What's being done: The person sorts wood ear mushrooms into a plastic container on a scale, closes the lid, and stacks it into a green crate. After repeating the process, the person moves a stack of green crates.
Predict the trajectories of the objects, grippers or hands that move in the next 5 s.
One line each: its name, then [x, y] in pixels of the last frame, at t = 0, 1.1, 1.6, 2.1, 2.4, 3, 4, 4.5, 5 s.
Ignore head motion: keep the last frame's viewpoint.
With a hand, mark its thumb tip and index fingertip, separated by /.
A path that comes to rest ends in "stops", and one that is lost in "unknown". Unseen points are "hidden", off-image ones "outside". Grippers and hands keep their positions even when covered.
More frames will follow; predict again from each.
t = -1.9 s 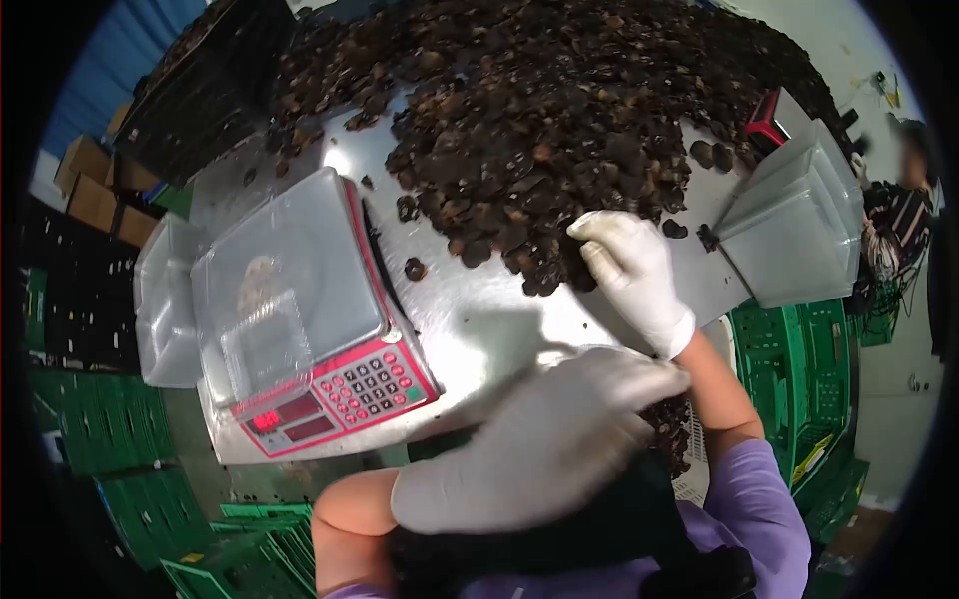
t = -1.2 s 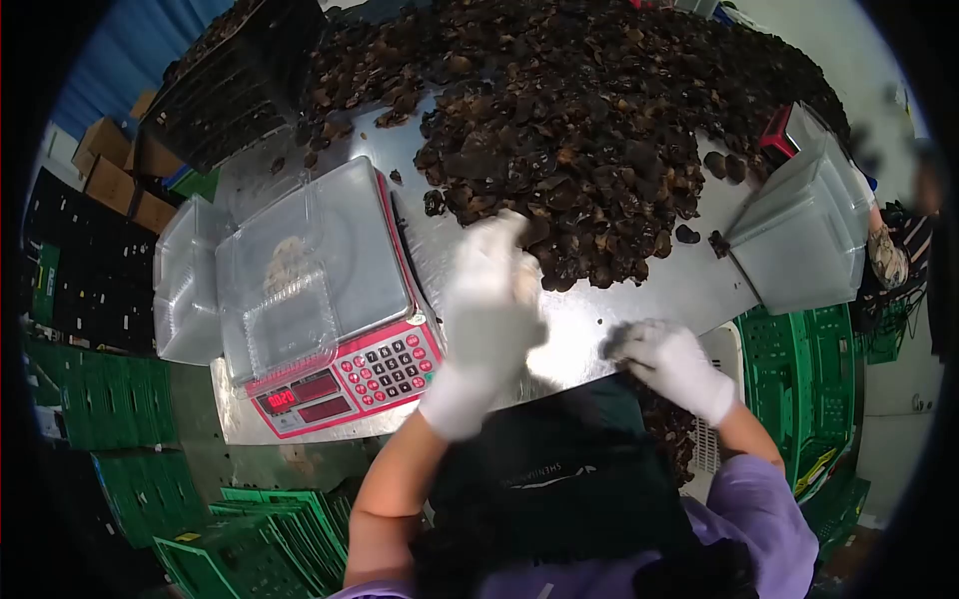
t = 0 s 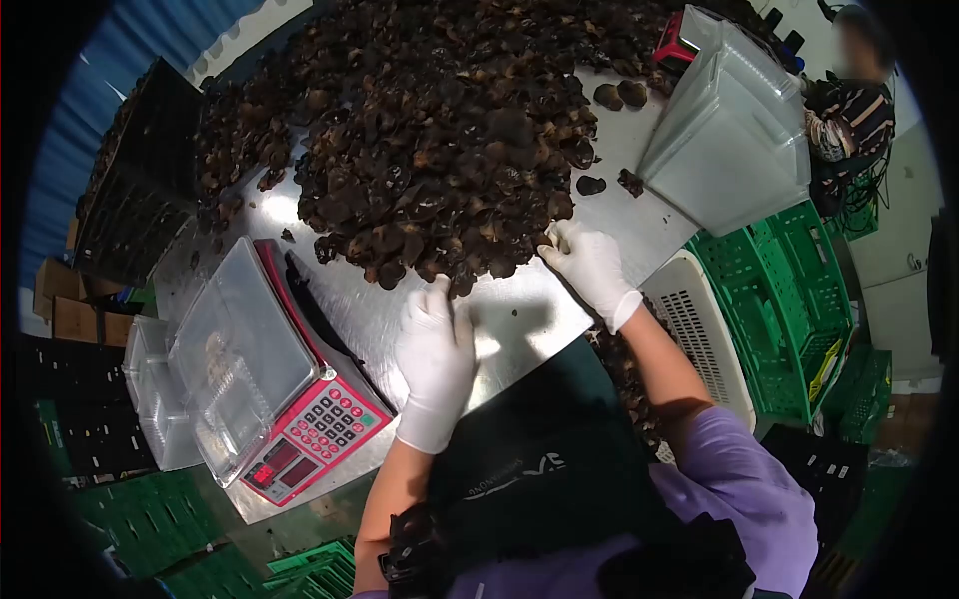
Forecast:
handful of wood ear mushrooms: hidden [429, 323] [450, 328] stops
left hand: [467, 317]/[455, 288] [420, 328]/[421, 327] [426, 319]/[421, 296] [415, 293]/[410, 291] [422, 285]/[402, 279] [565, 368]/[560, 330] [432, 323]/[417, 289] [402, 293]/[395, 280] [441, 274]/[436, 263]
right hand: [549, 251]/[562, 250] [631, 328]/[641, 308] [488, 275]/[480, 251] [536, 294]/[531, 263] [445, 244]/[414, 229] [493, 171]/[483, 150] [553, 296]/[554, 273] [473, 308]/[474, 282] [500, 328]/[497, 301]

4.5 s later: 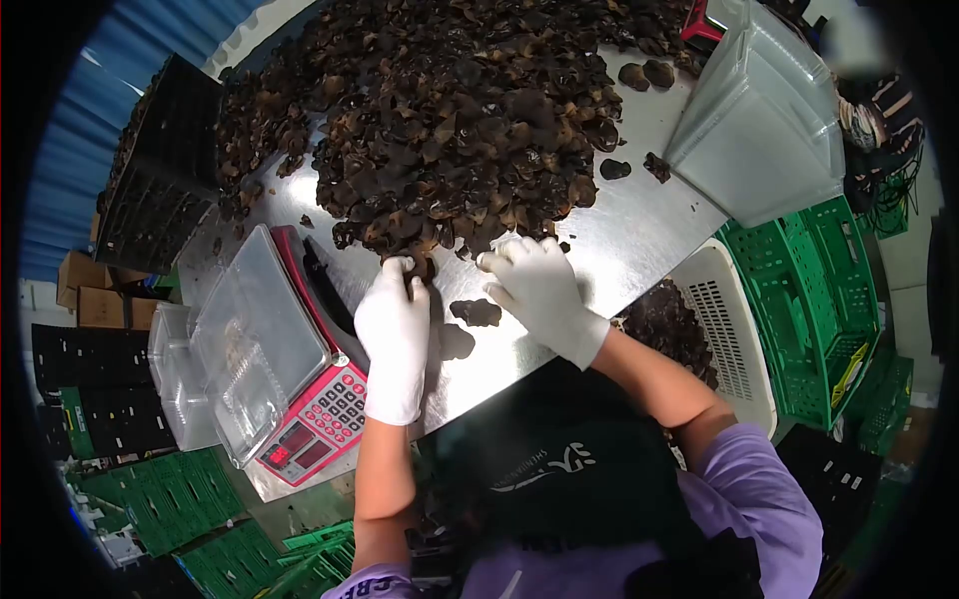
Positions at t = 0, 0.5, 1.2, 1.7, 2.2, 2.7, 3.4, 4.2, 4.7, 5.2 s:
handful of wood ear mushrooms: [466, 325] [466, 325] [466, 325] [461, 322] [466, 321] [434, 326] [246, 395] stops
handful of wood ear mushrooms: hidden hidden hidden hidden hidden hidden hidden hidden [395, 306] [368, 247]
handful of wood ear mushrooms: hidden hidden hidden hidden hidden hidden hidden [446, 274] [438, 273] [542, 243]
left hand: [416, 280]/[409, 267] [457, 260]/[452, 249] [593, 385]/[623, 359] [431, 340]/[414, 292] [459, 360]/[434, 275] [429, 347]/[408, 316] [289, 416]/[241, 382] [386, 282]/[376, 267] [362, 290]/[388, 275] [381, 242]/[375, 243]
right hand: [489, 295]/[490, 269] [516, 317]/[513, 289] [566, 260]/[565, 248] [552, 298]/[542, 284] [538, 333]/[527, 291] [430, 347]/[409, 319] [390, 268]/[366, 231] [471, 278]/[458, 260] [455, 270]/[446, 247] [537, 222]/[524, 230]

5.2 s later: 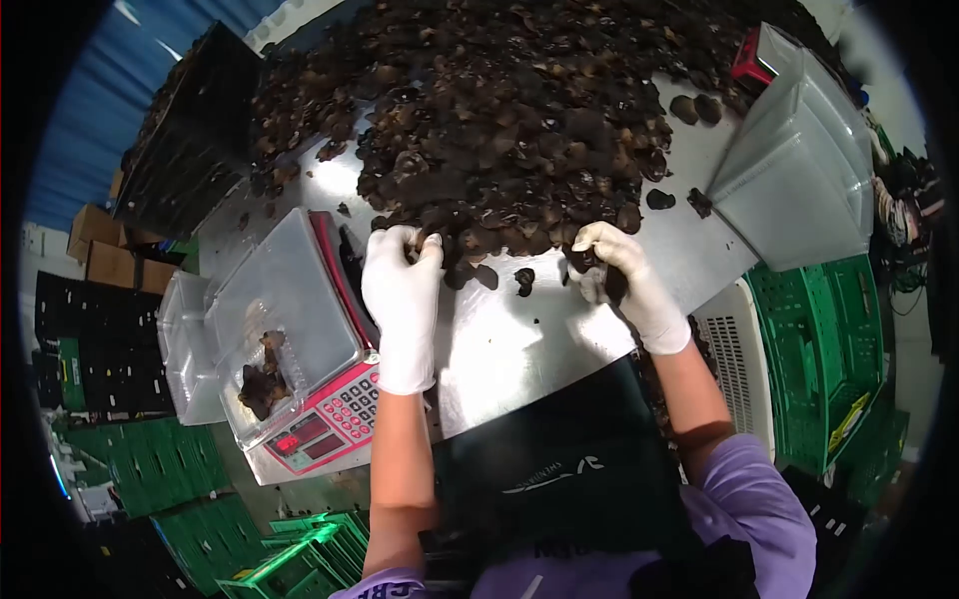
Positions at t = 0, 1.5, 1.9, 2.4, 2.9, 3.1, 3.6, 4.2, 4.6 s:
handful of wood ear mushrooms: [415, 247] hidden [324, 354] [243, 389] hidden hidden hidden hidden hidden
handful of wood ear mushrooms: [593, 267] [539, 286] [416, 284] hidden hidden hidden hidden hidden hidden
handful of wood ear mushrooms: hidden hidden hidden hidden hidden hidden [411, 273] [433, 273] [449, 273]
left hand: [429, 244]/[422, 243] [463, 283]/[454, 273] [321, 350]/[309, 342] [259, 400]/[229, 379] [447, 351]/[442, 315] [431, 271]/[409, 238] [416, 276]/[408, 258] [454, 274]/[441, 246] [443, 286]/[441, 274]
right hand: [591, 246]/[576, 251] [526, 292]/[529, 292] [409, 261]/[393, 258] [254, 365]/[236, 321] [494, 244]/[489, 236] [563, 236]/[561, 225] [517, 252]/[508, 215] [657, 309]/[660, 273] [517, 289]/[510, 276]

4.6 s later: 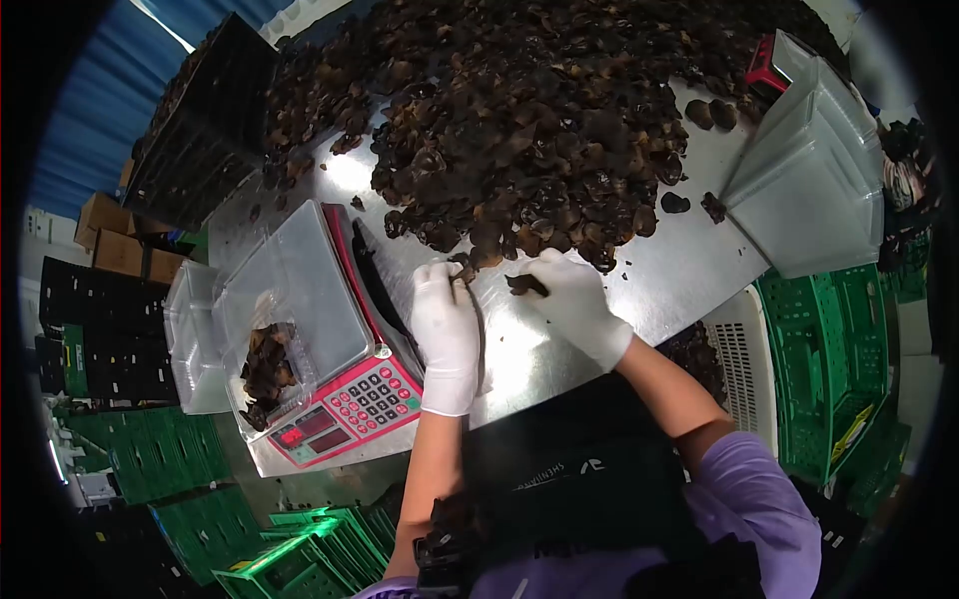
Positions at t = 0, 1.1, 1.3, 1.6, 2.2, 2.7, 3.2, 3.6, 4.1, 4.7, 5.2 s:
handful of wood ear mushrooms: [463, 270] [479, 250] [480, 256] [227, 374] [229, 392] hidden hidden hidden hidden hidden hidden
handful of wood ear mushrooms: [526, 285] [595, 237] [604, 247] [388, 311] hidden hidden hidden hidden hidden hidden hidden
handful of wood ear mushrooms: hidden hidden hidden hidden hidden [506, 286] [549, 304] [435, 281] [401, 246] [424, 293] [319, 328]
left hand: [457, 282]/[455, 270] [476, 261]/[467, 246] [464, 265]/[456, 253] [231, 373]/[210, 368] [231, 412]/[209, 387] [477, 343]/[463, 303] [558, 310]/[540, 290] [458, 270]/[449, 264] [424, 229]/[417, 246] [406, 268]/[411, 251] [452, 255]/[435, 263]
right hand: [531, 288]/[524, 274] [574, 235]/[571, 235] [584, 236]/[579, 233] [383, 315]/[379, 307] [356, 260]/[330, 207] [581, 286]/[578, 273] [543, 259]/[529, 245] [532, 235]/[516, 217] [494, 263]/[504, 247] [499, 286]/[500, 278] [479, 253]/[466, 237]

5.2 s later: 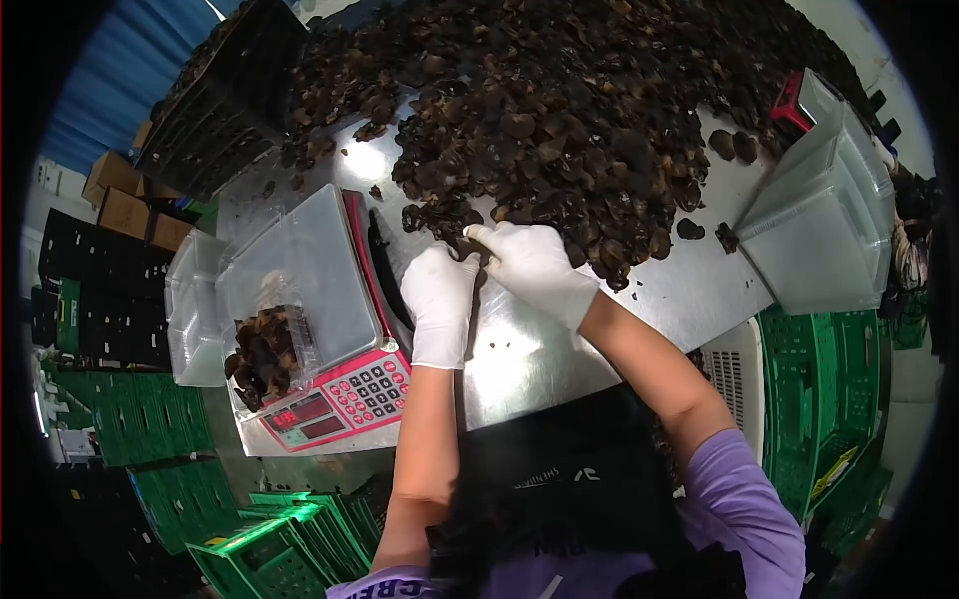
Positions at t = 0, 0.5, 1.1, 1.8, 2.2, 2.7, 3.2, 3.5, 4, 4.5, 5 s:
handful of wood ear mushrooms: [331, 315] [216, 340] [218, 358] hidden hidden hidden hidden hidden hidden hidden hidden
left hand: [468, 256]/[450, 262] [235, 334]/[226, 334] [217, 359]/[211, 339] [215, 288]/[213, 266] [213, 310]/[215, 300] [240, 286]/[236, 271] [193, 364]/[185, 346] [215, 399]/[205, 381] [435, 410]/[430, 389] [519, 226]/[501, 218] [476, 224]/[496, 213]
right hand: [495, 258]/[484, 239] [469, 245]/[453, 236] [264, 381]/[243, 344] [296, 316]/[284, 283] [372, 292]/[355, 271] [399, 302]/[383, 287] [425, 300]/[407, 287] [480, 288]/[467, 274] [582, 249]/[586, 208] [604, 242]/[604, 208] [592, 150]/[592, 142]

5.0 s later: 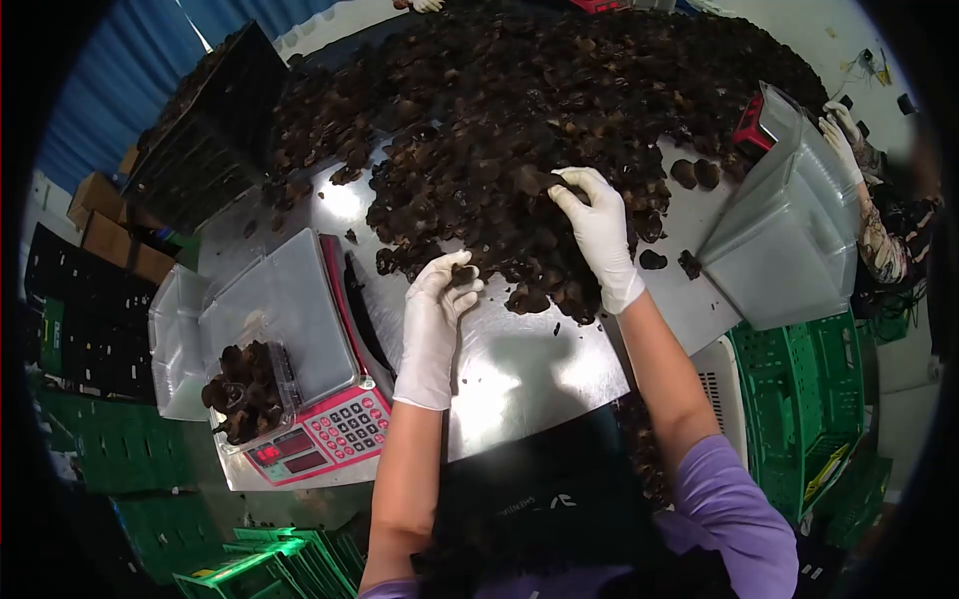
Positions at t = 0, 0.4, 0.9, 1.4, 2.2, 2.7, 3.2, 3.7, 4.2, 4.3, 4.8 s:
clear plastic clamshell container: [246, 367] [246, 367] [246, 367] [246, 367] [246, 367] [246, 367] [246, 367] [246, 367] [241, 365] [228, 371] [246, 387]
handful of wood ear mushrooms: [463, 276] [453, 293] [438, 320] [458, 294] [491, 255] [223, 356] [234, 382] [227, 390] hidden hidden hidden
left hand: [445, 267]/[463, 256] [490, 260]/[489, 237] [426, 277]/[445, 274] [613, 404]/[620, 375] [495, 212]/[499, 212] [216, 372]/[212, 366] [235, 410]/[204, 386] [184, 424]/[174, 407] [184, 322]/[203, 320] [160, 337]/[185, 329] [230, 436]/[238, 423]
right hand: [552, 192]/[552, 185] [554, 226]/[528, 220] [561, 354]/[545, 352] [707, 357]/[718, 342] [564, 212]/[567, 205] [557, 222]/[564, 222] [253, 361]/[250, 351] [293, 367]/[274, 351] [291, 419]/[289, 392] [290, 413]/[286, 391] [290, 393]/[293, 383]

